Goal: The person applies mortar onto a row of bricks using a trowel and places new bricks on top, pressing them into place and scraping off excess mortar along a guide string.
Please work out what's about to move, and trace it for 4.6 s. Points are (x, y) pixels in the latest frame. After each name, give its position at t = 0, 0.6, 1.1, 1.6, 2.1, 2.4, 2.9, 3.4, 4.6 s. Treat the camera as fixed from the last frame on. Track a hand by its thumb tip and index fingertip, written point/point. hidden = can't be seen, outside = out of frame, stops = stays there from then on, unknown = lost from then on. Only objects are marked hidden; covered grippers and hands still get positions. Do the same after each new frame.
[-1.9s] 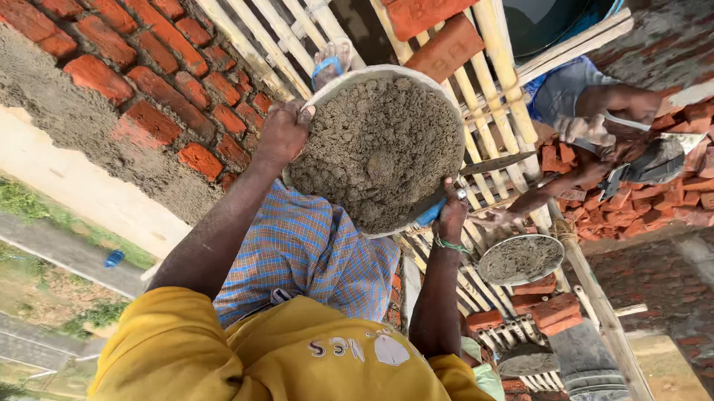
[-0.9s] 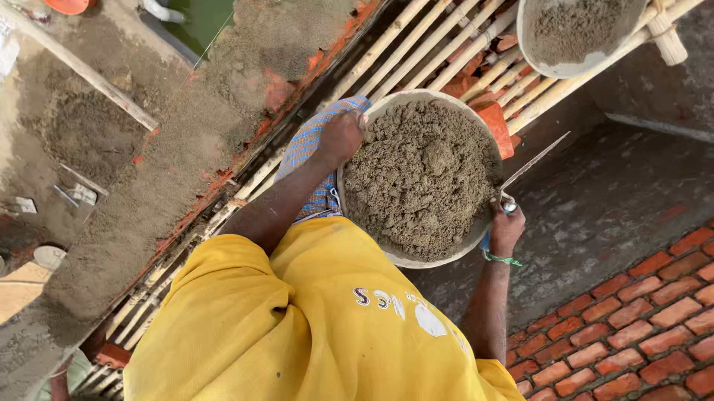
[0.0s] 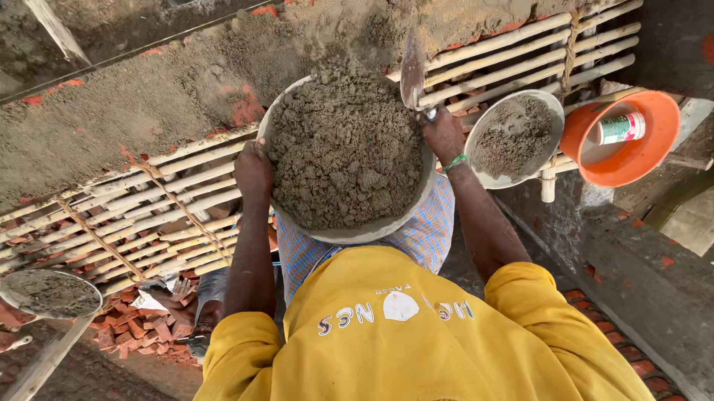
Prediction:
round grey mortar pan: (346, 158) (354, 126) (369, 115) (414, 120) (507, 53) (542, 30) outside outside (282, 151)
steel trowel with blue handle: (414, 76) (430, 26) (444, 9) (494, 34) outside outside outside hidden (493, 10)
left hand: (261, 138)/(262, 146) (268, 127)/(267, 135) (280, 103)/(281, 112) (328, 88)/(324, 98) (395, 38)/(385, 46) (412, 2)/(404, 15) outside outside (298, 175)/(303, 171)
right hand: (423, 112)/(433, 111) (435, 77)/(443, 77) (457, 64)/(471, 59) (494, 75)/(512, 82) (586, 34)/(594, 45) outside/(659, 8) outside outside (493, 62)/(513, 51)

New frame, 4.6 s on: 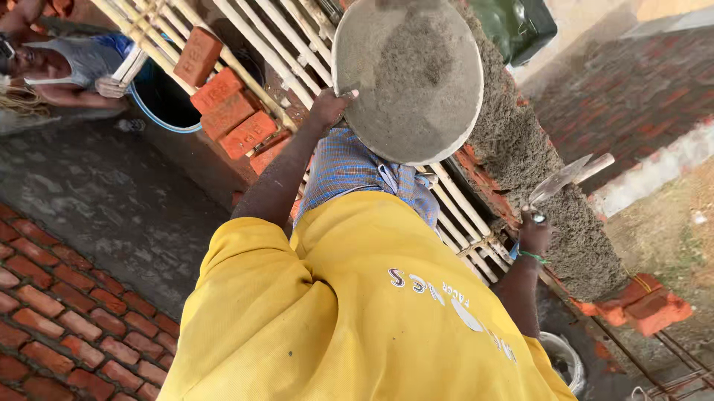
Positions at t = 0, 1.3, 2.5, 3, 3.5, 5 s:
round grey mortar pan: (407, 78) (178, 193) (175, 176) (67, 27) stops
steel trowel with blue handle: (554, 185) (436, 143) (469, 72) (445, 113) (448, 148) (510, 43)
left hand: (354, 99)/(352, 100) (142, 223)/(156, 217) (133, 183)/(149, 186) (242, 89)/(240, 81) (381, 88)/(383, 73) outside
right hand: (524, 205)/(530, 212) (434, 176)/(440, 182) (468, 116)/(496, 113) (447, 153)/(464, 151) (432, 169)/(436, 179) (501, 64)/(508, 45)

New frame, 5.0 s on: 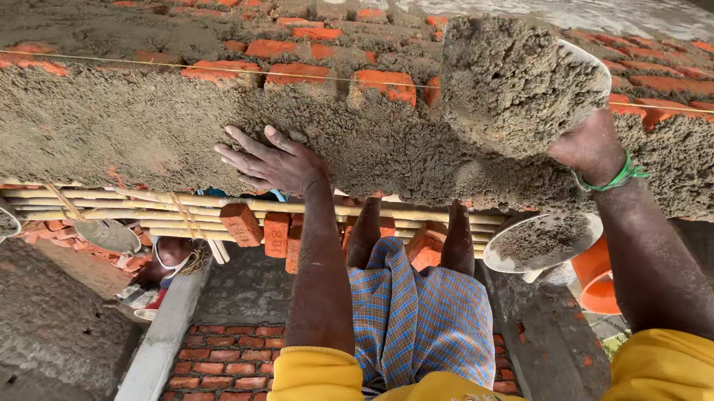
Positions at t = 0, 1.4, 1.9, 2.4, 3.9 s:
steel trowel with blue handle: (535, 95) outside outside outside outside
left hand: (267, 129)/(228, 127) (100, 66)/(53, 74) (95, 37)/(53, 46) (92, 49)/(53, 60) (99, 39)/(54, 49)
right hand: (533, 137)/(533, 104) (441, 16)/(450, 7) outside outside outside

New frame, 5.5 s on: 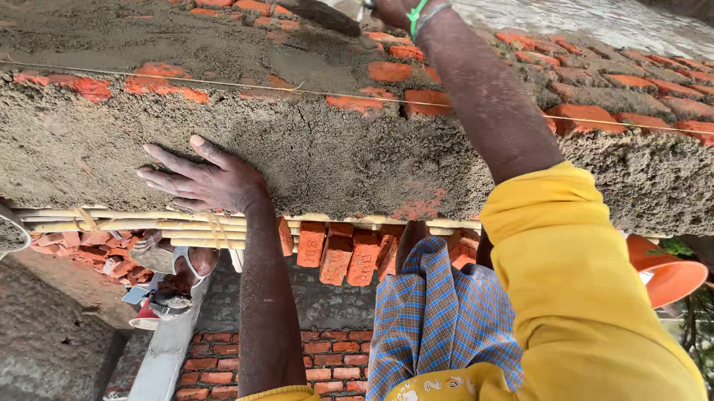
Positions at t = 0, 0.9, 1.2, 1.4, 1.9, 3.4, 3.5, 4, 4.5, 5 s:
steel trowel with blue handle: hidden (569, 149) (588, 213) (605, 203) (580, 207) (399, 13) (405, 10) (447, 50) (391, 4) (368, 54)
left hand: (193, 139)/(146, 146) (220, 164)/(175, 168) (334, 197)/(302, 163) (473, 203)/(461, 154) (620, 200)/(615, 168) (391, 105)/(339, 104) (387, 107)/(337, 108) (383, 110)/(332, 111) (390, 110)/(339, 110) (378, 114)/(326, 116)

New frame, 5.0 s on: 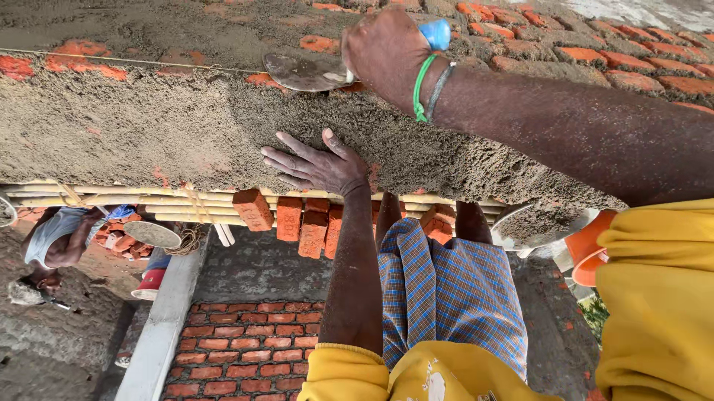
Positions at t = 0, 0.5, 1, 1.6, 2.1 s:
steel trowel with blue handle: (312, 74) (375, 9) (356, 82) (602, 166) (554, 199)
left hand: (325, 130)/(277, 132) (330, 131)/(283, 131) (327, 133)/(280, 132) (307, 130)/(264, 130) (548, 205)/(544, 156)
right hand: (402, 54)/(389, 34) outside (463, 55)/(466, 52) (571, 213)/(575, 222) (537, 240)/(539, 240)

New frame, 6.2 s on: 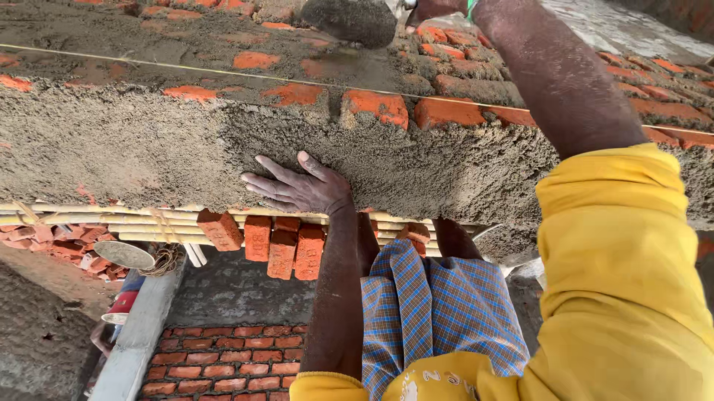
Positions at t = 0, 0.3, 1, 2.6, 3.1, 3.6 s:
steel trowel with blue handle: hidden (317, 32) (628, 99) (602, 171) (507, 114) (395, 46)
left hand: (298, 156)/(256, 159) (299, 157)/(257, 159) (274, 168)/(234, 170) (333, 155)/(286, 147) (301, 138)/(257, 140) (315, 128)/(272, 128)

